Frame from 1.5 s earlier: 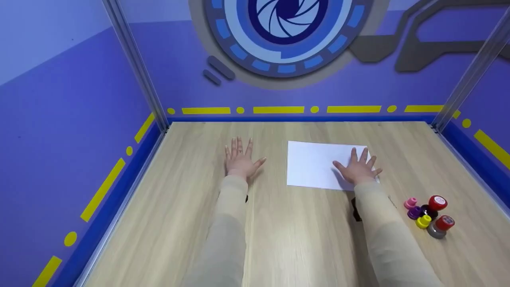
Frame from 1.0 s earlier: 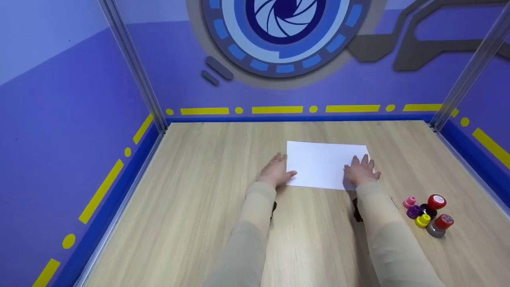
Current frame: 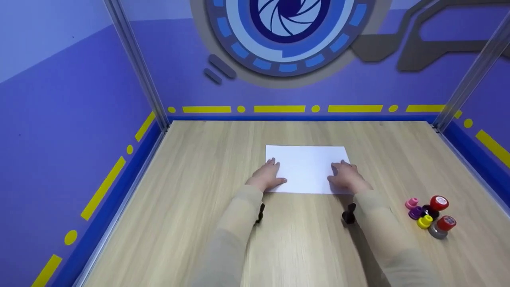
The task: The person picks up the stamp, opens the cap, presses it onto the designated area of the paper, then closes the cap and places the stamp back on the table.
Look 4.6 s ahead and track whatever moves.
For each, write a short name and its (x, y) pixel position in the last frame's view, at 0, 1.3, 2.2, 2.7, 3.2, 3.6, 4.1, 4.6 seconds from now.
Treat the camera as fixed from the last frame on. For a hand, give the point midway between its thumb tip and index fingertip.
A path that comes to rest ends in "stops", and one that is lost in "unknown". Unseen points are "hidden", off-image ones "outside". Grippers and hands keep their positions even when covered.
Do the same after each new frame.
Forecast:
white sheet of paper: (308, 168) (296, 188) stops
red and gray stamp: (444, 226) (444, 226) (444, 226) (444, 226) (444, 226) (441, 223) (448, 221) (436, 192)
gray stamp cap: (437, 233) (437, 233) (437, 233) (437, 233) (437, 233) (433, 230) (439, 229) (427, 199)
left hand: (285, 173) (270, 195) unknown
right hand: (333, 173) (328, 197) (361, 174) (421, 186) (447, 221) (442, 226) (452, 222) (437, 189)

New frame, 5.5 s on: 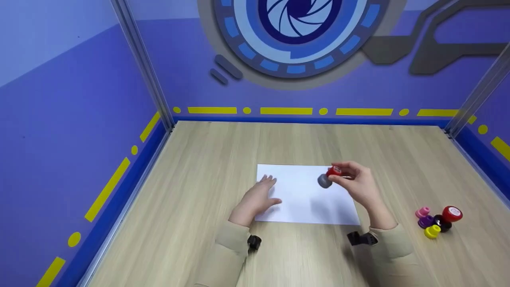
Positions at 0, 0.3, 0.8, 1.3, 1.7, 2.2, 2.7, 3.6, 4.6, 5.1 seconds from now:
red and gray stamp: (331, 175) (319, 178) (309, 179) (309, 179) (309, 180) (316, 176) (306, 172) (293, 175) stops
gray stamp cap: (324, 182) (311, 183) (298, 183) (299, 183) (298, 184) (289, 180) (282, 175) stops
left hand: (282, 193) (301, 184) (304, 186) (304, 188) (303, 189) (294, 184) (287, 180) stops
right hand: (333, 174) (322, 176) (312, 179) (313, 179) (314, 179) (322, 174) (311, 171) (294, 175) (292, 178) (292, 178)

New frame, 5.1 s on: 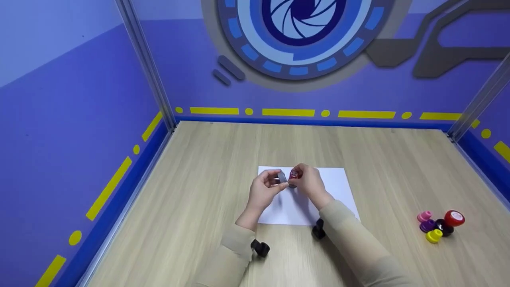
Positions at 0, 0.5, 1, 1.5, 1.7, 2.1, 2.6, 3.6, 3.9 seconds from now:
right hand: (293, 180) (293, 181) (294, 180) (294, 180) (293, 180) (294, 181) (294, 181) (294, 178) (301, 167)

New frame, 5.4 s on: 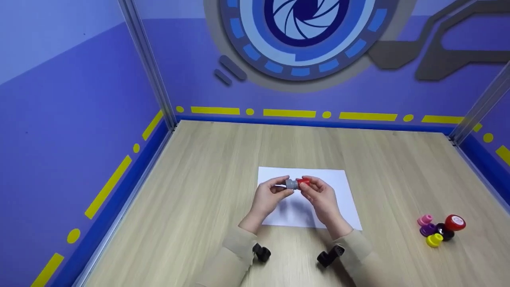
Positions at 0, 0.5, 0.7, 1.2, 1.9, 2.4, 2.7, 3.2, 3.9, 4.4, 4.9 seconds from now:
red and gray stamp: (300, 183) (299, 185) (299, 185) (320, 175) (377, 172) stops
gray stamp cap: (289, 184) (288, 188) (289, 188) (312, 179) (369, 178) (372, 181) stops
left hand: (294, 186) (295, 190) (295, 191) (290, 190) (282, 205) (282, 205) unknown
right hand: (304, 184) (302, 184) (302, 184) (324, 174) (376, 170) (378, 171) (380, 170) (405, 173) (460, 209) (449, 217) (454, 218)

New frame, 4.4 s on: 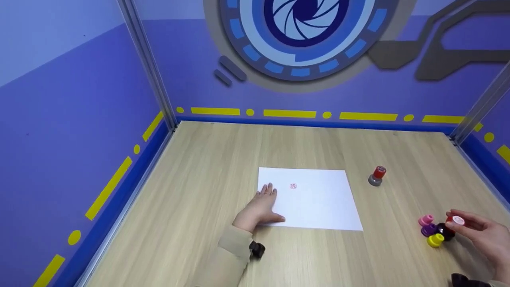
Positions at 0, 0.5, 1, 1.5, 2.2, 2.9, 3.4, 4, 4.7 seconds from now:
red and black round-handled stamp: (452, 225) (455, 224) (460, 211) (424, 192) (340, 181) (316, 184) (312, 183) stops
black stamp cap: (446, 234) (447, 233) (448, 217) (415, 199) (333, 188) (306, 192) (299, 188) stops
right hand: (450, 217) (455, 218) (456, 203) (423, 188) (341, 180) (319, 181) stops

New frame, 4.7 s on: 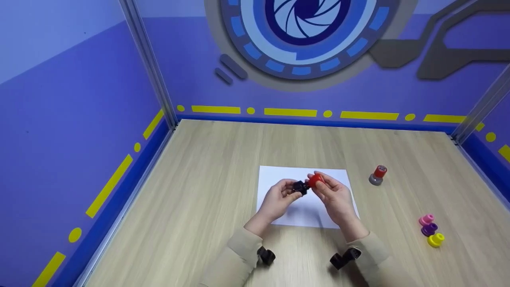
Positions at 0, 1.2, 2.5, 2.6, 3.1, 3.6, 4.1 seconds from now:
red and black round-handled stamp: (311, 183) (326, 175) (318, 178) stops
black stamp cap: (297, 187) (287, 182) stops
left hand: (303, 191) (293, 186) stops
right hand: (317, 179) (330, 172) (318, 176) stops

